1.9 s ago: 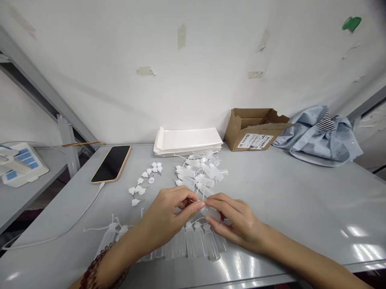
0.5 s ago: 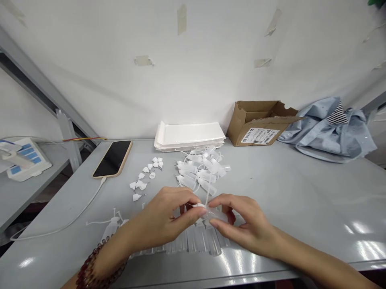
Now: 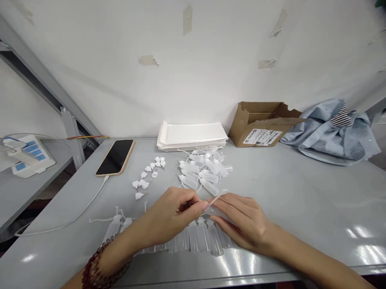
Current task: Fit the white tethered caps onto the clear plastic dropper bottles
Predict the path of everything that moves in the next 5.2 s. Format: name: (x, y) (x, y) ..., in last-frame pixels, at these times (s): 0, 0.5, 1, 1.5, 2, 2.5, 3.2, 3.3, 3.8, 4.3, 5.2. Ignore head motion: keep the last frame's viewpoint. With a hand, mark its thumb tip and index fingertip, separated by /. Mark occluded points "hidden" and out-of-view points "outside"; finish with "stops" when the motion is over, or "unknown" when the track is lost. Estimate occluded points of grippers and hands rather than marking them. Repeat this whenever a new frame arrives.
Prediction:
clear plastic dropper bottle: (213, 210) (217, 211) (219, 202) (214, 170) (216, 178) (216, 178) (216, 178) (216, 178) hidden hidden hidden
clear plastic dropper bottle: (224, 238) (224, 238) (224, 238) (224, 238) (224, 238) (222, 231) (224, 217) (221, 211) (205, 199) (213, 203) (215, 207)
white needle-tip cap: (154, 174) (154, 174) (154, 174) (156, 175) (158, 175) (159, 175) (158, 174) (162, 173) (201, 192) (204, 199) (204, 206)
left hand: (208, 201)/(196, 220) (207, 202)/(191, 222) (207, 205)/(202, 211) (159, 164)/(158, 171) (158, 176)/(161, 177) (158, 176)/(158, 184) (159, 175)/(161, 178) (165, 175)/(166, 176) (203, 197)/(205, 189) (202, 204)/(207, 200) (207, 202)/(204, 212)
right hand: (216, 217)/(209, 205) (216, 218)/(208, 209) (217, 206)/(208, 202) (222, 173)/(214, 162) (223, 190)/(221, 192) (220, 232)/(218, 220) (222, 216)/(220, 212) (221, 213)/(218, 207) (212, 206)/(203, 194) (212, 207)/(216, 202) (212, 214)/(221, 215)

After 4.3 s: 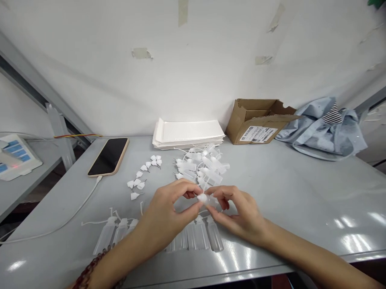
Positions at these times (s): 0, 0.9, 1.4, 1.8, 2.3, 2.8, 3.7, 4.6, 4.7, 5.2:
clear plastic dropper bottle: (211, 201) (213, 206) (210, 204) (211, 202) (213, 207) (214, 209) (214, 214) (212, 202) (213, 203) (220, 216)
white needle-tip cap: (202, 197) (203, 204) (200, 203) (200, 197) (203, 203) (202, 205) (203, 206) (200, 197) (201, 197) (208, 211)
left hand: (200, 203)/(204, 199) (205, 200)/(202, 211) (204, 193)/(201, 201) (200, 198)/(202, 192) (202, 206)/(206, 205) (202, 210)/(206, 208) (209, 210)/(204, 210) (202, 194)/(199, 207) (202, 194)/(200, 204) (201, 212)/(210, 218)
right hand: (210, 205)/(214, 200) (211, 212)/(219, 213) (210, 211)/(217, 213) (210, 209)/(217, 209) (208, 212)/(211, 203) (210, 215)/(209, 198) (211, 213)/(208, 195) (209, 209)/(208, 198) (212, 208)/(206, 196) (218, 214)/(214, 227)

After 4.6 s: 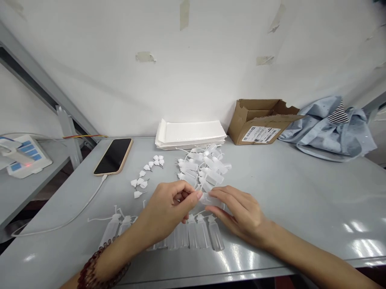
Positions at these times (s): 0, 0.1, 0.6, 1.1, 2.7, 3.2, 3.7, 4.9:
clear plastic dropper bottle: (212, 201) (213, 201) (218, 214) (221, 210) hidden hidden hidden hidden
clear plastic dropper bottle: (216, 236) (216, 236) (216, 236) (216, 236) (216, 236) (215, 234) (222, 232) (209, 191)
white needle-tip cap: (200, 195) (201, 196) (207, 209) (208, 206) hidden hidden hidden hidden
white needle-tip cap: (144, 184) (144, 184) (144, 184) (144, 184) hidden (147, 180) hidden (191, 183)
left hand: (203, 193)/(199, 206) (203, 193)/(201, 203) (202, 210)/(210, 216) (200, 207)/(215, 211) (145, 185)/(141, 191) (149, 182)/(145, 189) unknown
right hand: (210, 208)/(209, 197) (213, 207)/(207, 195) (218, 212)/(214, 226) (216, 199)/(209, 222) unknown

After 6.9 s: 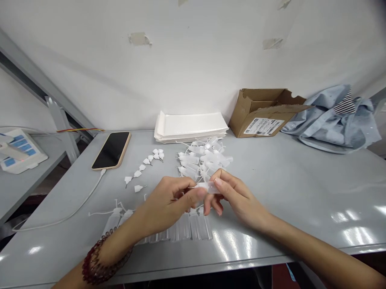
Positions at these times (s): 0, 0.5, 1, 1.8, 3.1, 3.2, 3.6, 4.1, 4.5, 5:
clear plastic dropper bottle: (214, 188) (214, 187) (212, 193) (215, 195) (216, 145) (216, 145) hidden hidden hidden hidden
white needle-tip cap: (201, 186) (203, 188) (202, 195) (206, 200) hidden hidden hidden hidden hidden hidden
left hand: (205, 190)/(195, 209) (202, 193)/(203, 193) (208, 191)/(199, 212) (209, 204)/(194, 221) (168, 157)/(167, 166) (162, 156)/(161, 166) (142, 165)/(141, 173) (142, 165)/(140, 171) (137, 162)/(135, 169) (125, 164)/(122, 170)
right hand: (212, 178)/(215, 191) (210, 173)/(217, 190) (211, 184)/(216, 193) (210, 178)/(221, 193) (233, 144)/(225, 134) (232, 150)/(225, 142) (202, 233)/(195, 205) (205, 246)/(201, 214) (206, 251)/(202, 217) (210, 238)/(202, 219)

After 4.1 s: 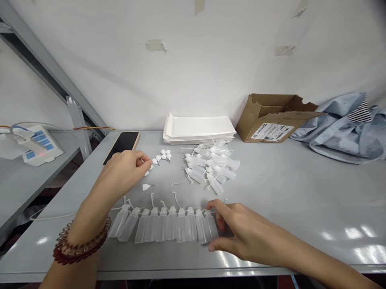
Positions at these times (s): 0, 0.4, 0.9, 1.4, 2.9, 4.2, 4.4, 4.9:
clear plastic dropper bottle: (212, 227) (213, 228) (214, 232) (214, 232) (211, 200) (217, 198) (217, 196) (223, 197)
white needle-tip cap: (137, 178) (137, 178) (137, 178) (139, 176) (197, 180) (210, 202) (209, 206) (195, 178)
left hand: (151, 164)/(149, 169) (147, 161)/(144, 167) (135, 162)/(132, 168) (142, 174)/(140, 178) (203, 183)/(201, 182) (212, 204)/(214, 202) (213, 210)/(214, 208) (200, 178)/(199, 185)
right hand: (210, 249)/(206, 216) (212, 254)/(207, 219) (216, 241)/(208, 222) (210, 241)/(208, 221) (212, 217)/(208, 184) (219, 208)/(212, 184) (219, 208)/(213, 180) (219, 207)/(213, 187)

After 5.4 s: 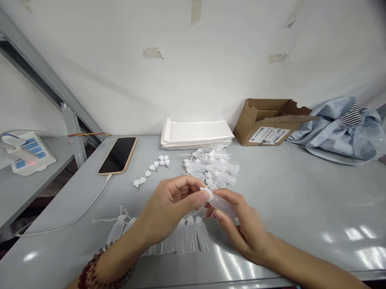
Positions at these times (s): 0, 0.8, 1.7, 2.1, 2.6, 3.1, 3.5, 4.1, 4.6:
clear plastic dropper bottle: (223, 206) (220, 208) (216, 214) (219, 208) (217, 209) (224, 193) (235, 159) (226, 158) (226, 158)
white needle-tip cap: (206, 193) (205, 199) (204, 209) (205, 204) (206, 206) (207, 191) (223, 153) hidden hidden
left hand: (211, 193)/(210, 195) (206, 194)/(196, 216) (208, 200)/(190, 224) (207, 202)/(199, 215) (208, 197)/(198, 225) (205, 194)/(206, 192) (184, 170)/(182, 166) (160, 162)/(159, 166) (134, 175)/(133, 178)
right hand: (218, 215)/(212, 195) (216, 210)/(206, 200) (214, 223)/(203, 209) (215, 208)/(205, 215) (216, 218)/(206, 204) (224, 197)/(218, 189) (233, 159)/(237, 158) (223, 183)/(223, 186) (199, 237)/(196, 213)

